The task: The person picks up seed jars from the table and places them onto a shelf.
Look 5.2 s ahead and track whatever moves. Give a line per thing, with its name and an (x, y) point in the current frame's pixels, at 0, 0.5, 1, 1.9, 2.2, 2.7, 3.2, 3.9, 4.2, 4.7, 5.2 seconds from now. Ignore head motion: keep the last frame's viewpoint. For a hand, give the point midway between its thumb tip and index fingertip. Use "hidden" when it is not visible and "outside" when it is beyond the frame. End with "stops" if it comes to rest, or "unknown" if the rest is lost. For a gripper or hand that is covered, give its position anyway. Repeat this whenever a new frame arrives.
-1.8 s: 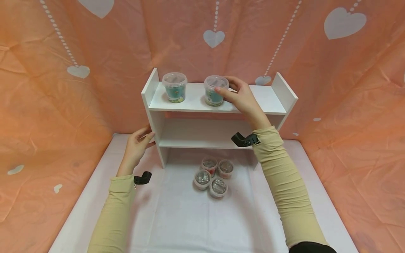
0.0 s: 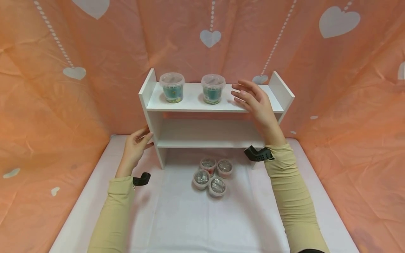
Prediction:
right hand: (236, 86) (243, 96) (245, 112) (233, 145) (229, 152) (227, 162) (227, 168) (223, 177) (221, 180) (220, 183) (219, 184)

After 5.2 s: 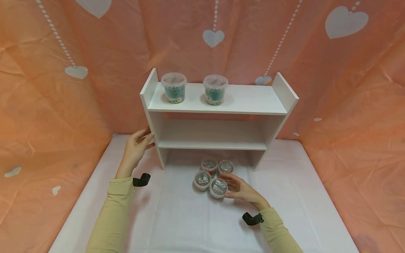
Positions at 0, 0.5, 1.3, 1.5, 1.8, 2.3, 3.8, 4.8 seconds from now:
clear jar with black contents: (218, 188) (219, 187) (220, 188) (220, 188) (224, 188) (231, 187) (233, 162) (238, 152)
right hand: (220, 186) (217, 188) (219, 188) (219, 187) (223, 187) (231, 185) (234, 161) (238, 149)

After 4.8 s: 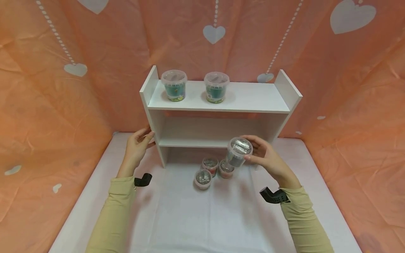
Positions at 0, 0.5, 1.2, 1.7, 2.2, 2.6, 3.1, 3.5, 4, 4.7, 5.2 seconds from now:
clear jar with black contents: (239, 151) (241, 145) (251, 126) (257, 111) (255, 98) (254, 93) (252, 89) stops
right hand: (239, 148) (242, 142) (254, 120) (261, 104) (257, 90) (256, 85) (254, 80) (253, 79) (267, 80) (267, 110) (246, 145)

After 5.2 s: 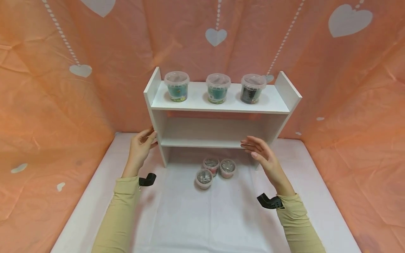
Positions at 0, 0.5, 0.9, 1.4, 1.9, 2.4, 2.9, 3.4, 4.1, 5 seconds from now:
right hand: (247, 145) (239, 161) (235, 163) (232, 165) (230, 167) (227, 167) (226, 167) (226, 168) stops

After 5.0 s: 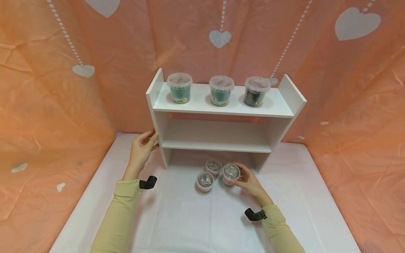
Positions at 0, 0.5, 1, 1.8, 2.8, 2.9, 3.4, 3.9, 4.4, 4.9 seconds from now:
clear jar with pink contents: (231, 174) (231, 173) (225, 171) (217, 165) (209, 153) (208, 152) (203, 142) (197, 137) (192, 136) (187, 133)
right hand: (230, 174) (230, 172) (224, 171) (216, 163) (208, 152) (206, 150) (202, 140) (195, 135) (191, 133) (187, 132)

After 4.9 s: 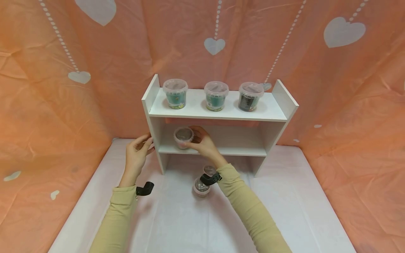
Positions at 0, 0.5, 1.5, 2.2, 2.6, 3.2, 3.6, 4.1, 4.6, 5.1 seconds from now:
right hand: (184, 136) (180, 135) (190, 132) (204, 142) (213, 148) (220, 162) (223, 167) (224, 168) (224, 167) (219, 168)

